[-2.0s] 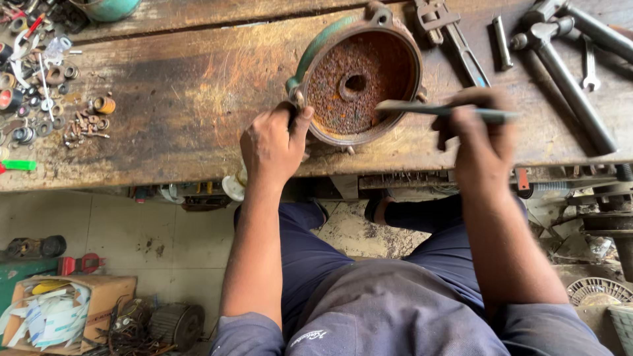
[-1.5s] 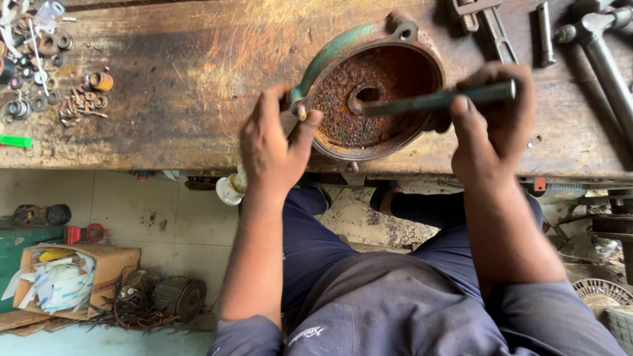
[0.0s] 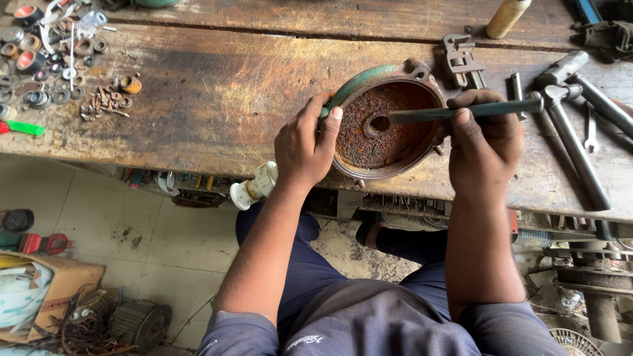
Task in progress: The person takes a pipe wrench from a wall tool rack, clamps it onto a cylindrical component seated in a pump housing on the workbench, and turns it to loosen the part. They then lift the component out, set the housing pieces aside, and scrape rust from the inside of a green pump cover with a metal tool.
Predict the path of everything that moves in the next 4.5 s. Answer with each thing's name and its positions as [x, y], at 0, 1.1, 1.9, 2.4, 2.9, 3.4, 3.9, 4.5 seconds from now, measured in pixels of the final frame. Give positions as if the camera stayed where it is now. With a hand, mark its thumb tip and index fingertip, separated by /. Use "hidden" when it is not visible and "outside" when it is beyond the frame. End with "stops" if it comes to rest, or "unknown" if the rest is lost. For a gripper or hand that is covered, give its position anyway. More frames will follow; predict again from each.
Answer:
metal chisel scraper: [465, 111] [422, 105] [403, 108] [410, 100] [395, 109] [405, 103] [386, 115] [385, 114]
right hand: [446, 113]/[449, 99] [399, 111]/[404, 99] [392, 112]/[393, 97] [391, 109]/[395, 92] [389, 110]/[395, 97] [384, 112]/[388, 98] stops

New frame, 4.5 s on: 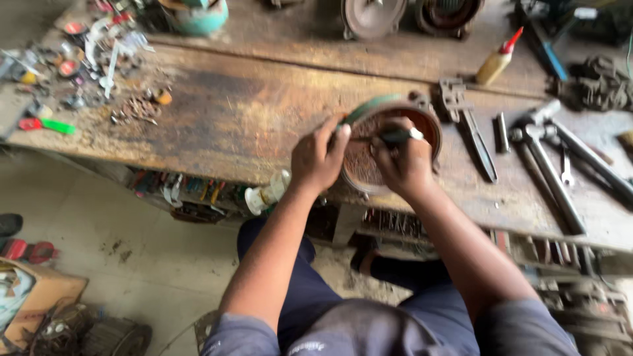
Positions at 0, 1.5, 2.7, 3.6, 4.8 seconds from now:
right hand: [382, 137]/[387, 123] [380, 134]/[385, 124] [373, 139]/[376, 131] [372, 145]/[373, 137] [367, 149]/[367, 138]

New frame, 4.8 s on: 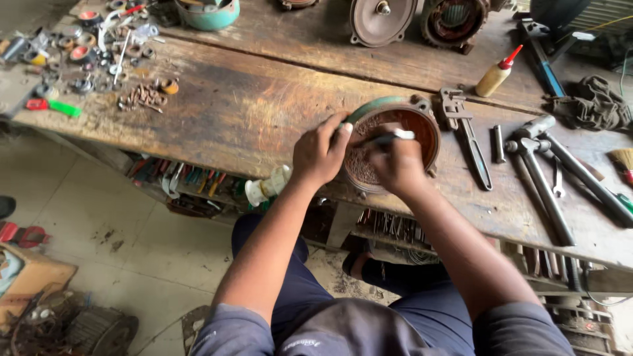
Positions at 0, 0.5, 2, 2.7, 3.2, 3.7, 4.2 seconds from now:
green pump cover with rusty interior: [388, 140] [387, 138] [395, 155] [394, 158] stops
metal chisel scraper: [382, 139] [425, 174] [384, 176] [376, 191] [379, 187] [372, 187] [369, 180]
left hand: [349, 125]/[348, 113] [362, 111]/[354, 111] [371, 144]/[366, 143] [370, 144]/[365, 147] [369, 142]/[363, 144] [368, 145]/[360, 145] [365, 146]/[357, 145]
right hand: [366, 149]/[367, 139] [424, 175]/[420, 167] [373, 181]/[378, 162] [373, 195]/[374, 175] [375, 195]/[378, 178] [366, 191]/[370, 170] [366, 187]/[368, 172]

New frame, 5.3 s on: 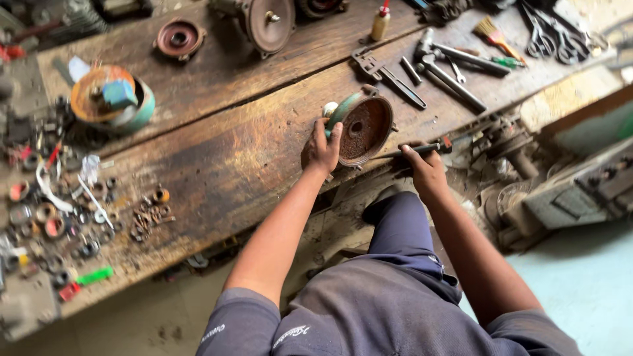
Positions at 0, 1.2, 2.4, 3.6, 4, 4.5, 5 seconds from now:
metal chisel scraper: [408, 151] [393, 212] [400, 309] [355, 167] [356, 160] [355, 175] [366, 174]
left hand: [340, 123]/[330, 119] [352, 128]/[369, 120] [342, 119]/[357, 109] [353, 121]/[368, 109] [354, 122]/[369, 109] [354, 121]/[370, 109] [350, 120]/[364, 109]
right hand: [405, 149]/[399, 148] [394, 209]/[394, 206] [397, 304]/[395, 302] [351, 167]/[355, 160] [354, 160]/[358, 154] [351, 170]/[357, 160] [361, 169]/[365, 163]

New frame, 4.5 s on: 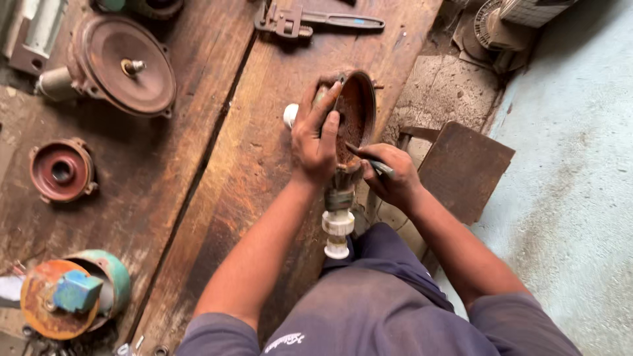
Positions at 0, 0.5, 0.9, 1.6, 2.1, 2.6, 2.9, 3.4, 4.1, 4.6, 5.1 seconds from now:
metal chisel scraper: [370, 160] [378, 149] [380, 156] [368, 194] [352, 182] [365, 168] [365, 174] [358, 159] [375, 162] [353, 166] [367, 164]
left hand: [333, 116]/[338, 86] [323, 112]/[328, 87] [321, 108]/[321, 83] [326, 116]/[326, 91] [324, 116]/[324, 91] [321, 109]/[325, 87] [322, 112]/[326, 88] [325, 108]/[327, 87] [332, 113]/[327, 91] stops
right hand: [361, 158]/[360, 144] [369, 149]/[368, 139] [374, 158]/[373, 150] [353, 194]/[358, 183] [355, 181]/[358, 172] [354, 177]/[358, 165] [353, 172]/[358, 160] [353, 167]/[356, 155] [362, 162]/[363, 154] [354, 164]/[357, 154] [363, 170]/[368, 159]

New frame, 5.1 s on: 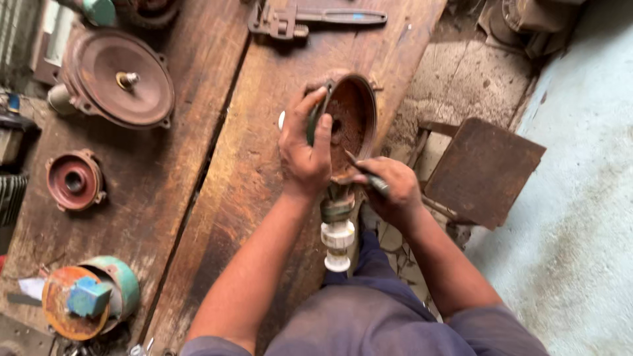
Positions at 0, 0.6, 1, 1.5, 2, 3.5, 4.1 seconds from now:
metal chisel scraper: [366, 171] [382, 182] [379, 175] [395, 175] [375, 185] [388, 189] [390, 164]
right hand: [361, 178]/[367, 166] [349, 180]/[353, 169] [366, 184]/[364, 178] [374, 172]/[371, 164] [370, 175]/[367, 166] [369, 183]/[371, 177] [373, 169]/[371, 161]

